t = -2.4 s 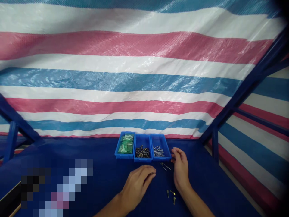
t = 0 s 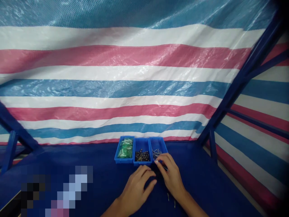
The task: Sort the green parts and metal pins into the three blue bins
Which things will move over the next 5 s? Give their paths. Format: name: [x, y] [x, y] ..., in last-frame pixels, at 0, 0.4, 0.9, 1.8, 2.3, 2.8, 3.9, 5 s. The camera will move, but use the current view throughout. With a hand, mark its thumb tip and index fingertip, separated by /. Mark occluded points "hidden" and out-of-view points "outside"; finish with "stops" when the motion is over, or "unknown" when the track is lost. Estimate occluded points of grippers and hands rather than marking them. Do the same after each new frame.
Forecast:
brass-headed pin: [168, 196] [168, 196] [168, 196] hidden hidden hidden [153, 178] [148, 172]
left hand: [154, 181]/[157, 178] outside/[172, 197] [164, 211]/[166, 203] outside/[175, 202] outside/[175, 203] [157, 189]/[156, 179] [156, 180]/[152, 180] [148, 174]/[151, 169]
right hand: [158, 161]/[155, 162] [157, 161]/[157, 163] [159, 158]/[157, 158] [160, 155]/[160, 156] [166, 154]/[163, 155] [170, 150]/[166, 152] stops

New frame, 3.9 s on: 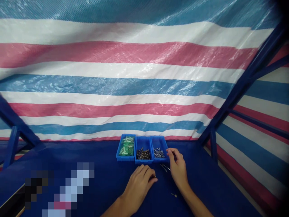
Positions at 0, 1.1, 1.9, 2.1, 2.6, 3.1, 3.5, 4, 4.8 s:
brass-headed pin: [154, 176] [150, 170] [151, 170] [151, 170] [151, 172] [150, 171] [149, 167] [150, 169] [144, 159]
left hand: [157, 178]/[154, 178] [150, 172]/[153, 167] [150, 172]/[153, 167] [150, 172]/[153, 167] [151, 175]/[153, 171] [149, 174]/[153, 169] [148, 169]/[151, 165] [148, 170]/[149, 168] [143, 162]/[144, 158]

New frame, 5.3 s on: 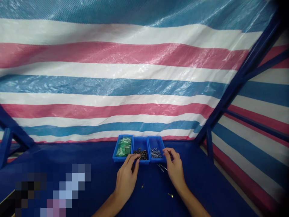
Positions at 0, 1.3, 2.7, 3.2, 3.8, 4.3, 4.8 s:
brass-headed pin: [142, 187] hidden hidden [147, 173] [146, 171] [138, 158] [139, 160]
left hand: [138, 161]/[140, 156] [151, 186]/[144, 179] [145, 174]/[150, 174] [147, 173]/[146, 173] [146, 171]/[147, 171] [136, 161]/[140, 157] [139, 161]/[138, 160]

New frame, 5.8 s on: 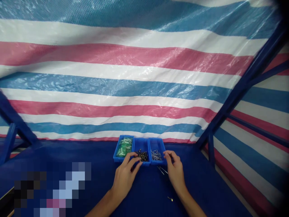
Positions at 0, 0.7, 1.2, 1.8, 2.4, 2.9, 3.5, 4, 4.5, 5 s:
brass-headed pin: [171, 199] [171, 199] [171, 199] [171, 199] [171, 199] [172, 198] hidden hidden [147, 169] [146, 170]
left hand: [140, 162]/[141, 160] [140, 162]/[140, 159] [147, 174]/[153, 167] outside/[176, 203] outside/[178, 205] outside/[178, 206] [153, 183]/[152, 185] [151, 182]/[154, 178] [147, 171]/[149, 170] [146, 171]/[146, 169]
right hand: [167, 153]/[164, 153] [167, 153]/[164, 153] [167, 153]/[164, 153] [168, 153]/[165, 153] [174, 151]/[171, 151] [171, 151]/[169, 152] stops

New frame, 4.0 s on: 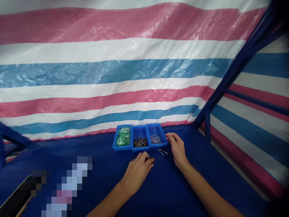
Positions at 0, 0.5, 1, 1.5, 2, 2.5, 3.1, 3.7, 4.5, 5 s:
brass-headed pin: hidden [147, 153] [146, 154] [145, 151] [137, 147] [137, 144] hidden hidden hidden hidden
silver metal pin: [162, 153] [162, 153] [162, 153] [162, 153] [162, 153] [162, 153] [162, 153] [162, 153] [159, 154] [157, 158]
left hand: [152, 164]/[155, 160] [147, 156]/[148, 154] [146, 156]/[146, 154] [143, 155]/[146, 150] [139, 149]/[138, 145] [137, 147]/[138, 141] [142, 152]/[145, 147] [145, 154]/[148, 152] [146, 156]/[150, 153] [147, 156]/[152, 153]
right hand: [168, 134]/[167, 135] [168, 134]/[167, 136] [169, 135]/[167, 136] [168, 135]/[167, 136] [168, 134]/[166, 136] [168, 134]/[166, 136] [169, 134]/[167, 135] [160, 144]/[164, 151] [162, 150]/[160, 153] [157, 152]/[156, 155]

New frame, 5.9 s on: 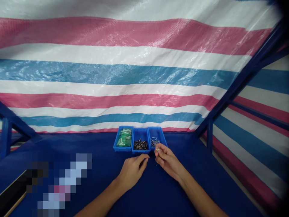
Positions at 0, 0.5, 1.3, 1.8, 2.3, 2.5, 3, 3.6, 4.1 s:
silver metal pin: [157, 165] [157, 165] [157, 165] [157, 165] [157, 165] [157, 165] [157, 165] [157, 165] [160, 159]
silver metal pin: [158, 150] [161, 150] [152, 155] [157, 148] hidden hidden hidden hidden hidden
brass-headed pin: hidden hidden hidden hidden [148, 160] [149, 160] [138, 153] [139, 147] hidden
left hand: [146, 160]/[150, 158] [147, 160]/[151, 159] [143, 158]/[144, 159] [145, 161]/[145, 162] [148, 160]/[148, 163] [149, 154]/[148, 159] [141, 146]/[139, 154] [138, 150]/[140, 146] [159, 185]/[163, 170]
right hand: [158, 149]/[157, 150] [158, 145]/[162, 156] [152, 157]/[149, 156] [158, 150]/[156, 152] [162, 147]/[160, 149] [163, 147]/[160, 148] [163, 147]/[160, 148] [164, 145]/[162, 148] [167, 143]/[164, 146]

